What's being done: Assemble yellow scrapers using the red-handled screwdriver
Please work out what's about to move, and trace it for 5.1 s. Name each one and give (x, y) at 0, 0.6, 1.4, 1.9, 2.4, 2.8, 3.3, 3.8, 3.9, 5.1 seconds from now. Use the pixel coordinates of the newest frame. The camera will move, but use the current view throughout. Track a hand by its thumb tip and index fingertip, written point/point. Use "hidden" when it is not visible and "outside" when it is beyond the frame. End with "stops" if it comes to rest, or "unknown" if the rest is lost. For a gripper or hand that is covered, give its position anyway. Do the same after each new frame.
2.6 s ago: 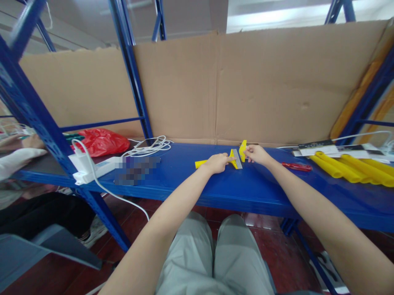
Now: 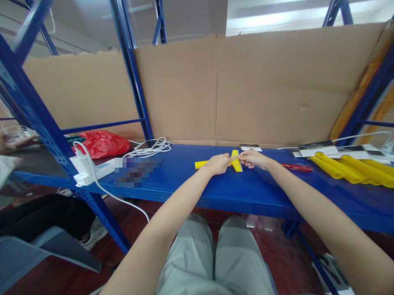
yellow scraper body with blade: (219, 163) (219, 162) (214, 158) (216, 138) (212, 168) stops
yellow scraper cover plate: (236, 161) (236, 158) (232, 151) (220, 132) (220, 152) (220, 154) (220, 155) (219, 154) stops
small metal screw: hidden hidden hidden hidden (263, 158) (248, 148) (229, 154) stops
left hand: (229, 164)/(237, 158) (230, 162)/(233, 153) (225, 154)/(231, 147) (219, 137)/(221, 136) (221, 157)/(223, 155) stops
right hand: (235, 158)/(241, 160) (237, 153)/(242, 157) (265, 158)/(260, 156) (263, 159)/(261, 160) (260, 159)/(263, 159) (245, 151)/(247, 151) (227, 154)/(227, 154) (227, 156)/(228, 154) (227, 157)/(227, 154) (225, 154)/(227, 155)

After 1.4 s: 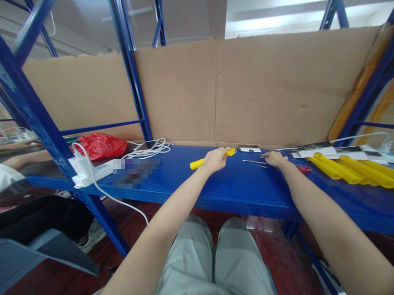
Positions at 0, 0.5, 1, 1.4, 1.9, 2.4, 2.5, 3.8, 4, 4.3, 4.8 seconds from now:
yellow scraper body with blade: (213, 159) (215, 139) (212, 169) stops
yellow scraper cover plate: (231, 152) (219, 134) (219, 153) (219, 155) (219, 156) (219, 155) stops
small metal screw: hidden hidden (262, 159) (247, 149) (228, 155) stops
left hand: (224, 156)/(231, 148) (218, 138)/(220, 137) (221, 158)/(222, 156) stops
right hand: (264, 158)/(259, 157) (263, 160)/(260, 161) (260, 160)/(262, 160) (244, 152)/(246, 152) (227, 155)/(227, 155) (227, 157)/(227, 155) (226, 158)/(227, 155) (224, 155)/(227, 156) (225, 155)/(228, 153) (225, 155)/(226, 155) (225, 155)/(224, 154)

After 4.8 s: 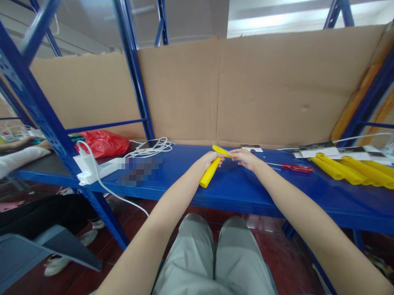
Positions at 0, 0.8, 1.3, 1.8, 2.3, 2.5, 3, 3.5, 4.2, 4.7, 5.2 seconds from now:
yellow scraper body with blade: (212, 168) (213, 169) (212, 168) (212, 167) (203, 163) stops
yellow scraper cover plate: (222, 152) (222, 152) (221, 151) (221, 150) (211, 146) stops
red-handled screwdriver: (286, 166) (286, 166) (286, 166) (286, 166) (286, 166) (286, 165) (263, 156) (255, 156) stops
right hand: (226, 154)/(226, 153) (227, 154)/(226, 153) (228, 157)/(227, 155) (236, 142)/(235, 145) (283, 165)/(290, 162) (288, 169)/(290, 169) (262, 160)/(263, 160) (253, 160)/(253, 159) stops

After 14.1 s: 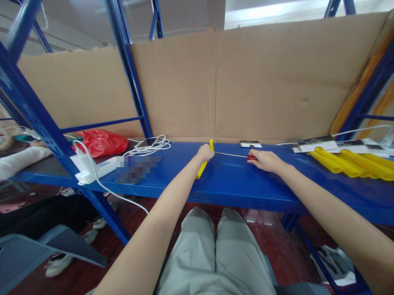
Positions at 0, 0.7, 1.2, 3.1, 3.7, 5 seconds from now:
small metal screw: hidden hidden hidden hidden (257, 148) (218, 145)
left hand: (211, 154)/(211, 155) (211, 155)/(211, 154) (211, 155)/(211, 154) (210, 152)/(207, 147) (212, 153)/(210, 148) (218, 152)/(215, 148)
right hand: (248, 159)/(250, 158) (250, 159)/(251, 160) (250, 160)/(250, 162) (259, 153)/(260, 153) (258, 154)/(256, 155) (216, 147)/(219, 146)

